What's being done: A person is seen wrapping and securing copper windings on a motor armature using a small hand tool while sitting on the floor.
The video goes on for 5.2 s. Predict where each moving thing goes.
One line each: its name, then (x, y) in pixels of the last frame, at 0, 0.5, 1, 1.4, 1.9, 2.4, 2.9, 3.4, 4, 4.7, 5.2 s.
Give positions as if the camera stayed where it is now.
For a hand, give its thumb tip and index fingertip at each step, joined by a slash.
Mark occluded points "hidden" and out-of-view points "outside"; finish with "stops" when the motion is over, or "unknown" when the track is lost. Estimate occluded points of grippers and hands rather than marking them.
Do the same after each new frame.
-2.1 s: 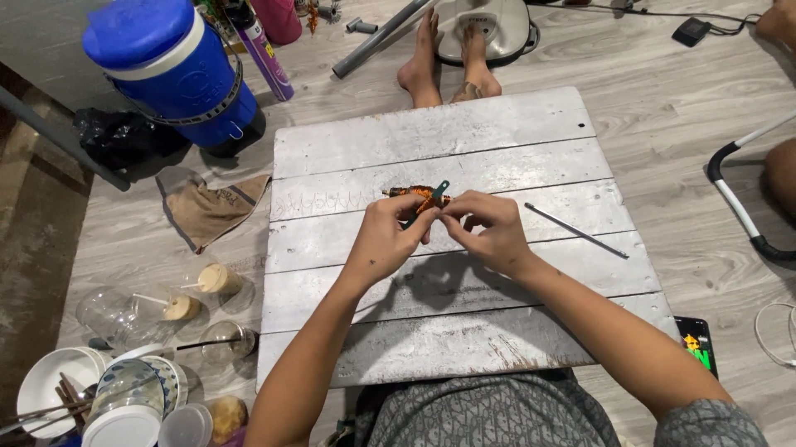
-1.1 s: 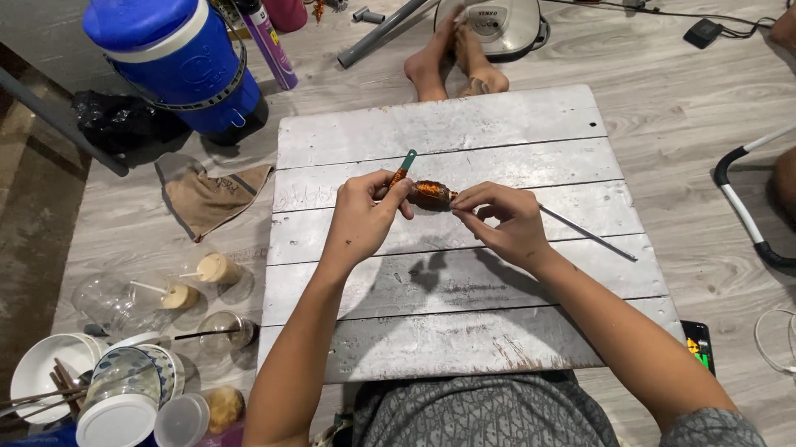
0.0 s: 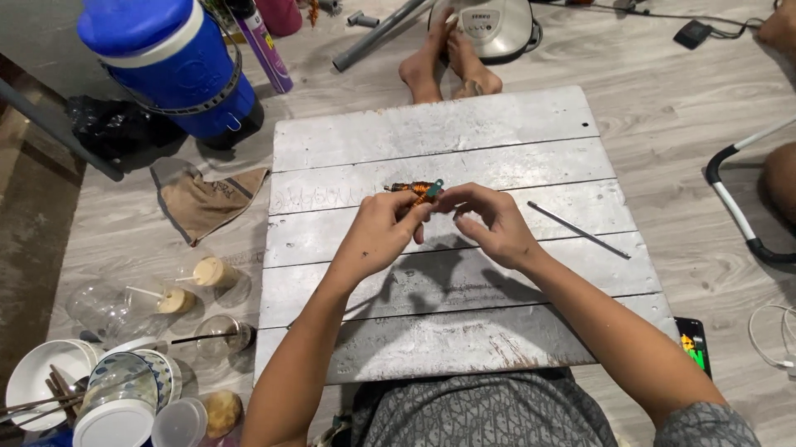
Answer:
green and orange hacksaw blade: (424, 197) (442, 219) (301, 308) (439, 212) (294, 309) (432, 213) (425, 204) (426, 206) (431, 213) (424, 207) (433, 223)
left hand: (422, 207)/(427, 225) (432, 221)/(439, 209) (424, 231)/(435, 223) (431, 219)/(435, 232) (426, 234)/(430, 245) (432, 211)/(434, 238) (431, 208)/(432, 233) (431, 211)/(437, 232) (439, 221)/(439, 241) (432, 218)/(429, 241) (439, 228)/(439, 245)
right hand: (455, 219)/(438, 200) (449, 226)/(442, 228) (451, 223)/(451, 223) (450, 226)/(449, 226) (446, 234)/(449, 234) (446, 225)/(449, 222) (446, 213)/(442, 208) (451, 209)/(447, 205) (457, 210)/(447, 210) (450, 224)/(446, 225) (455, 215)/(447, 216)

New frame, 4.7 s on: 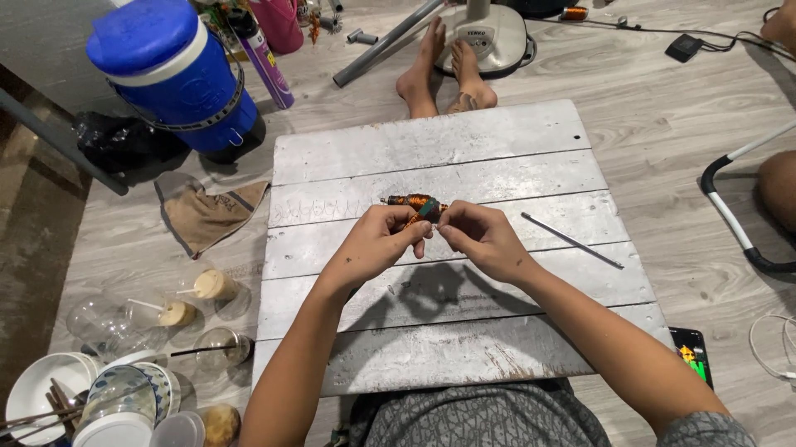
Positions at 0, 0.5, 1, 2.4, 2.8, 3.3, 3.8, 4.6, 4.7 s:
green and orange hacksaw blade: (417, 216) (426, 231) (427, 233) (428, 230) (424, 220) (423, 218) (418, 216) stops
left hand: (425, 227)/(422, 250) (432, 236)/(433, 254) (430, 240)/(434, 257) (435, 242)/(437, 249) (433, 231)/(433, 236) (430, 229)/(434, 232) (426, 224)/(429, 228) stops
right hand: (444, 232)/(439, 233) (448, 223)/(440, 223) (449, 230)/(437, 221) (442, 237)/(445, 223) (443, 240)/(439, 223) (441, 233)/(435, 226) (442, 229)/(437, 221) stops

